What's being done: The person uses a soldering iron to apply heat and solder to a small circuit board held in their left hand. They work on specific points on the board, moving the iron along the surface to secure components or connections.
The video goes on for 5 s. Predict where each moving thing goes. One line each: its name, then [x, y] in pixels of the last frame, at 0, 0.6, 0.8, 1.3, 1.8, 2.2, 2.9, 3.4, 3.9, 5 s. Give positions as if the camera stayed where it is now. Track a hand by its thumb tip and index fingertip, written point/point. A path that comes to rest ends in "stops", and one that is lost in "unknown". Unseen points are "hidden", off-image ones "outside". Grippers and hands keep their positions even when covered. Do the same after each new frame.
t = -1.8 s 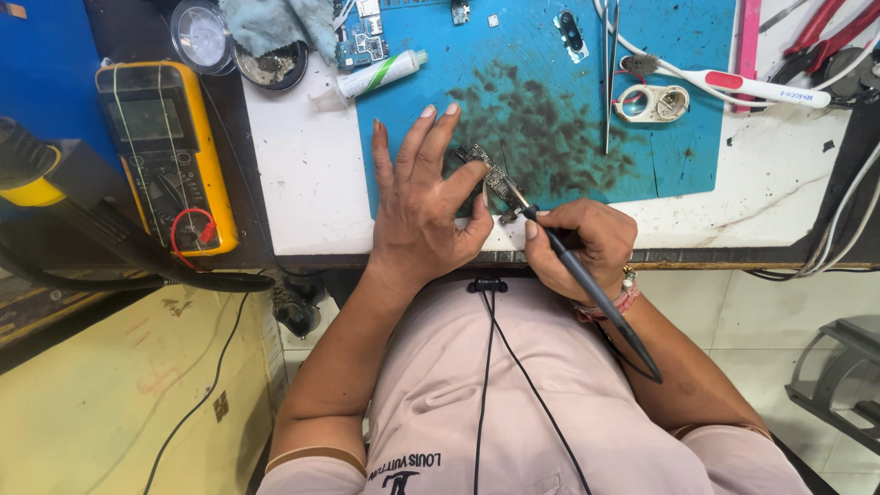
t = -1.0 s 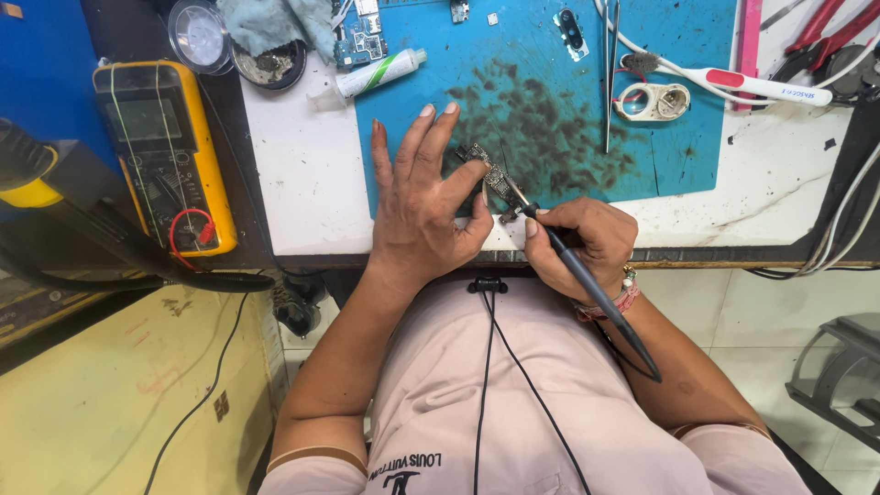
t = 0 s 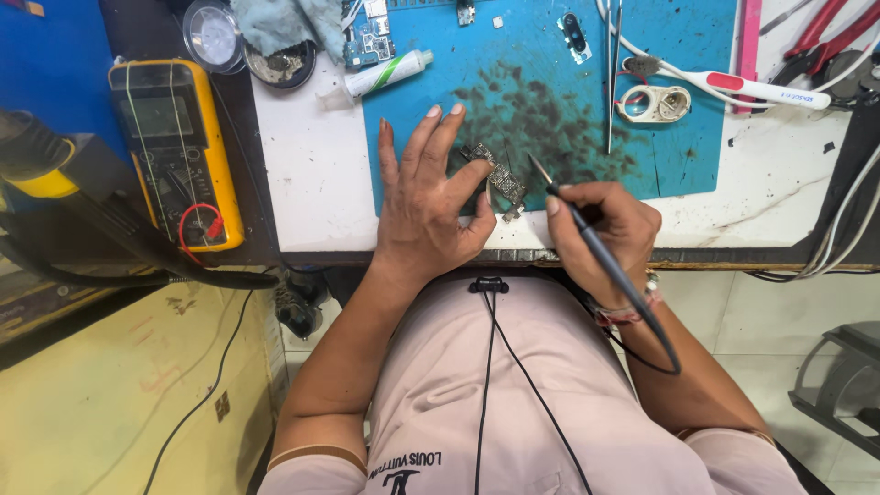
black soldering iron: [598, 249] [602, 265] [586, 259] stops
right hand: [554, 199]/[566, 195] [554, 221]/[567, 212] [541, 219]/[556, 212] [535, 218]/[552, 216] [536, 218]/[553, 218] [537, 218]/[552, 216] [537, 215]/[549, 213] [540, 213]/[553, 213] stops

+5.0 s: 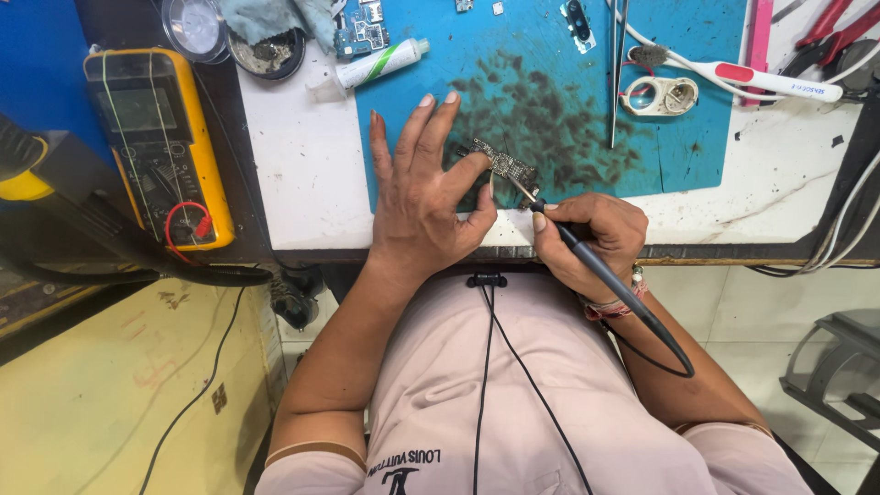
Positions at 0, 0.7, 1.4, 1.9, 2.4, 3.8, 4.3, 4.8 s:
black soldering iron: [587, 254] [588, 254] [588, 252] [587, 253] [589, 253] [605, 242] stops

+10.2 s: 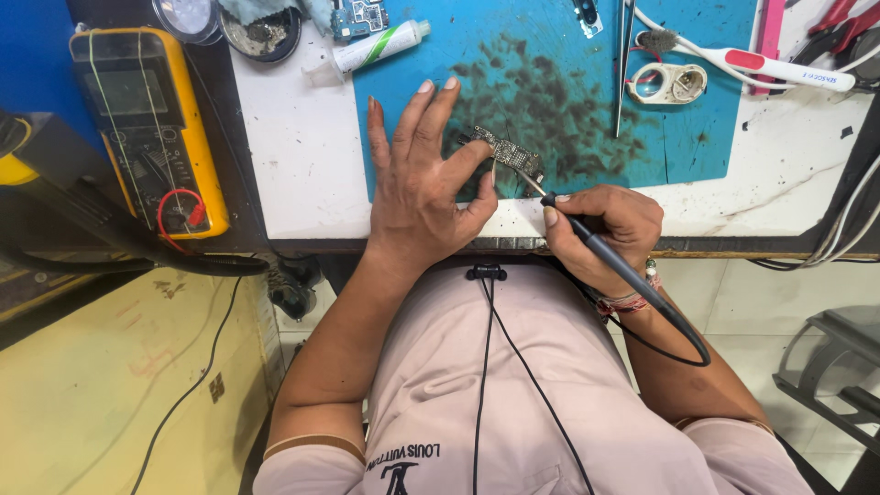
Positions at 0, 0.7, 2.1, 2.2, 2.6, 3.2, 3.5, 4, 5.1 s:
black soldering iron: [601, 249] [597, 242] [586, 239] stops
right hand: [551, 208]/[566, 205] [551, 200]/[566, 195] [538, 199]/[551, 188] stops

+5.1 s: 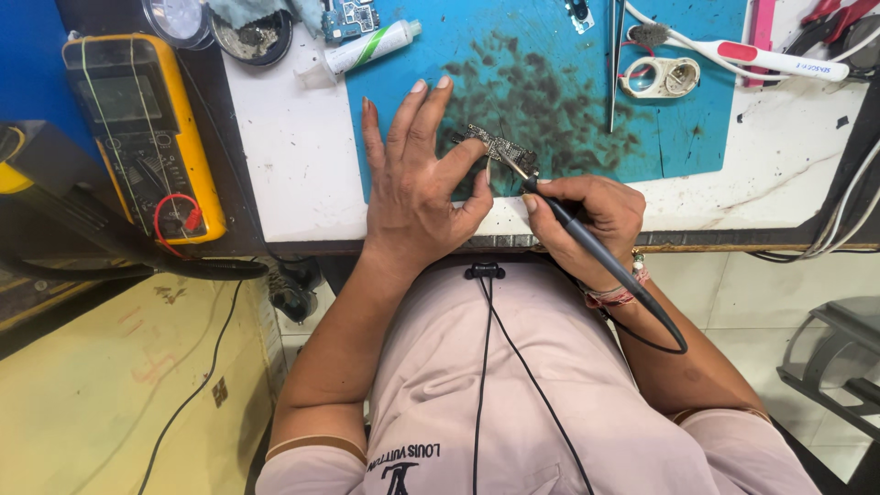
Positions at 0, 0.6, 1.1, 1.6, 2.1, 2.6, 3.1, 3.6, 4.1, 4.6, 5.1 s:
black soldering iron: [580, 235] [570, 209] [593, 220] [602, 243] [592, 238] [583, 246] stops
right hand: [532, 197]/[544, 187] [537, 180]/[550, 156] [561, 205]/[588, 155] [561, 189]/[563, 177] [541, 191]/[558, 181] [529, 196]/[550, 189] stops

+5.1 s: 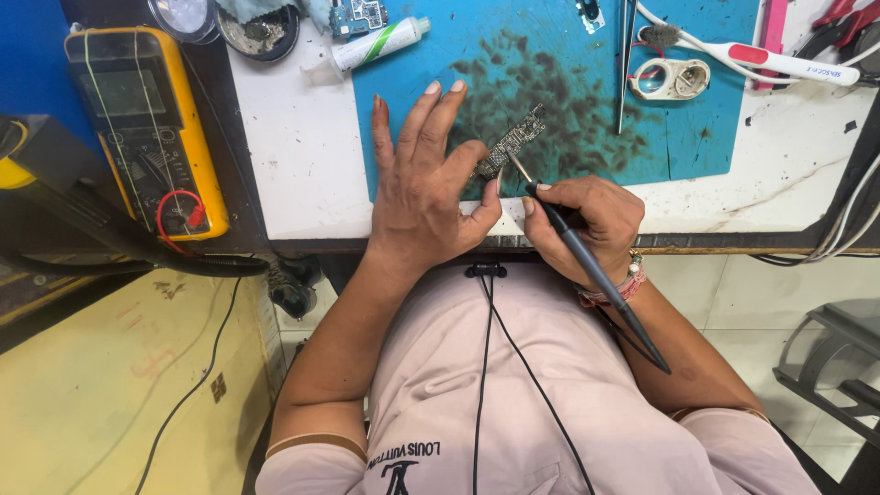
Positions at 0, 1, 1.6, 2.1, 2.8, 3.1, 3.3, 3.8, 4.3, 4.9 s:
right hand: [527, 199]/[547, 192] [527, 199]/[547, 193] [525, 199]/[545, 191] [524, 202]/[535, 193] [526, 198]/[539, 186] [524, 201]/[531, 191] [523, 201]/[527, 187] [518, 202]/[522, 187] [529, 196]/[537, 184] [523, 200]/[526, 186]

